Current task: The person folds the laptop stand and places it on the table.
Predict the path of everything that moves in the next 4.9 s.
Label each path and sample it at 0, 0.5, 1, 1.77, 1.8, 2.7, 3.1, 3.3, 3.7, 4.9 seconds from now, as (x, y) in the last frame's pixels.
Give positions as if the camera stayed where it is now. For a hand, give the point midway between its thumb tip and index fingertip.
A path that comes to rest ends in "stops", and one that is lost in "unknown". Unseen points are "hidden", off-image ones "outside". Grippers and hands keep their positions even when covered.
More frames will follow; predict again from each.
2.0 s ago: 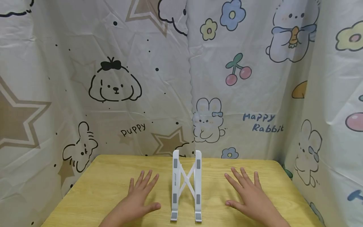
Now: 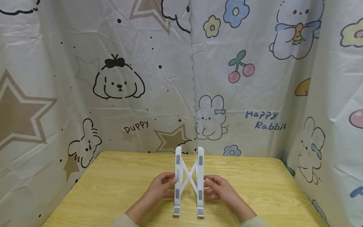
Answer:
left hand: (176, 175) (177, 178) (178, 180) (178, 180) (178, 180) (180, 180) (181, 179) (181, 179) (182, 179) (185, 179)
right hand: (204, 176) (202, 181) (202, 182) (199, 182) (199, 182) (196, 181) (195, 181) stops

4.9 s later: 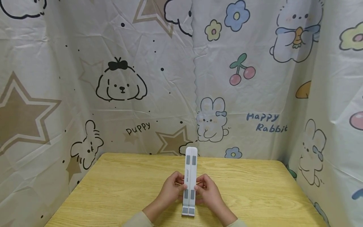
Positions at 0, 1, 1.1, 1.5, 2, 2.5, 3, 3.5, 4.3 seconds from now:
white folding laptop stand: (190, 181) (190, 182) (190, 182) (190, 182) (191, 182) (190, 182) (193, 182) (196, 183) (200, 182)
left hand: (186, 180) (186, 182) (187, 183) (185, 195) (185, 202) (184, 203) (184, 202) (184, 199) (185, 198)
right hand: (194, 182) (194, 183) (195, 182) (199, 170) (200, 152) (194, 150) (196, 151) (202, 152) (206, 154)

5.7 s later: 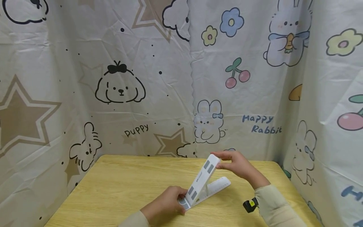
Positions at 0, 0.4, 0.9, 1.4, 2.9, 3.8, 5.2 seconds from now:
white folding laptop stand: (203, 185) (203, 185) (205, 187) (206, 188) (207, 189) (209, 192) (209, 191)
left hand: (188, 200) (187, 199) (187, 197) (187, 196) (212, 169) (223, 166) (222, 166)
right hand: (212, 159) (211, 158) (215, 162) (216, 164) (225, 175) (235, 193) (237, 202)

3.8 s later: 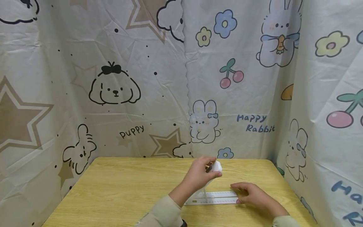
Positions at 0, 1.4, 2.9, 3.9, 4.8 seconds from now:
right hand: (231, 192) (233, 200) (230, 204) (228, 207) (226, 209)

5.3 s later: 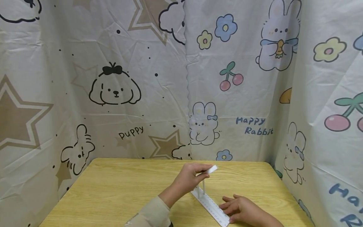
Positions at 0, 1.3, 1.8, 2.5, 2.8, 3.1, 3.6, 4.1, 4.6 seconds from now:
white folding laptop stand: (203, 194) (199, 194) (197, 194) (194, 194) (192, 194) (190, 194) stops
left hand: (210, 170) (202, 171) (199, 170) (196, 169) (194, 169) (193, 168) (189, 168) (187, 168) (183, 170)
right hand: (221, 212) (212, 215) (209, 216) (204, 219) (200, 219) (196, 219) (194, 220) (195, 219) (195, 214)

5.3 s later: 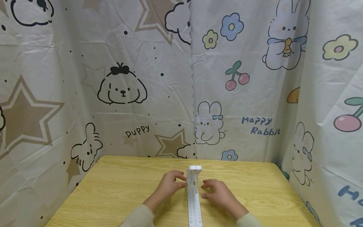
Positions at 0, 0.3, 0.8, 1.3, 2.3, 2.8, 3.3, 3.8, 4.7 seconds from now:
left hand: (186, 180) (188, 184) (189, 188) (189, 190) (189, 185) (189, 183) (189, 179) (189, 177) (189, 170)
right hand: (200, 190) (199, 187) (196, 188) (196, 191) (196, 185) (195, 182) (194, 180) (194, 178) (194, 170)

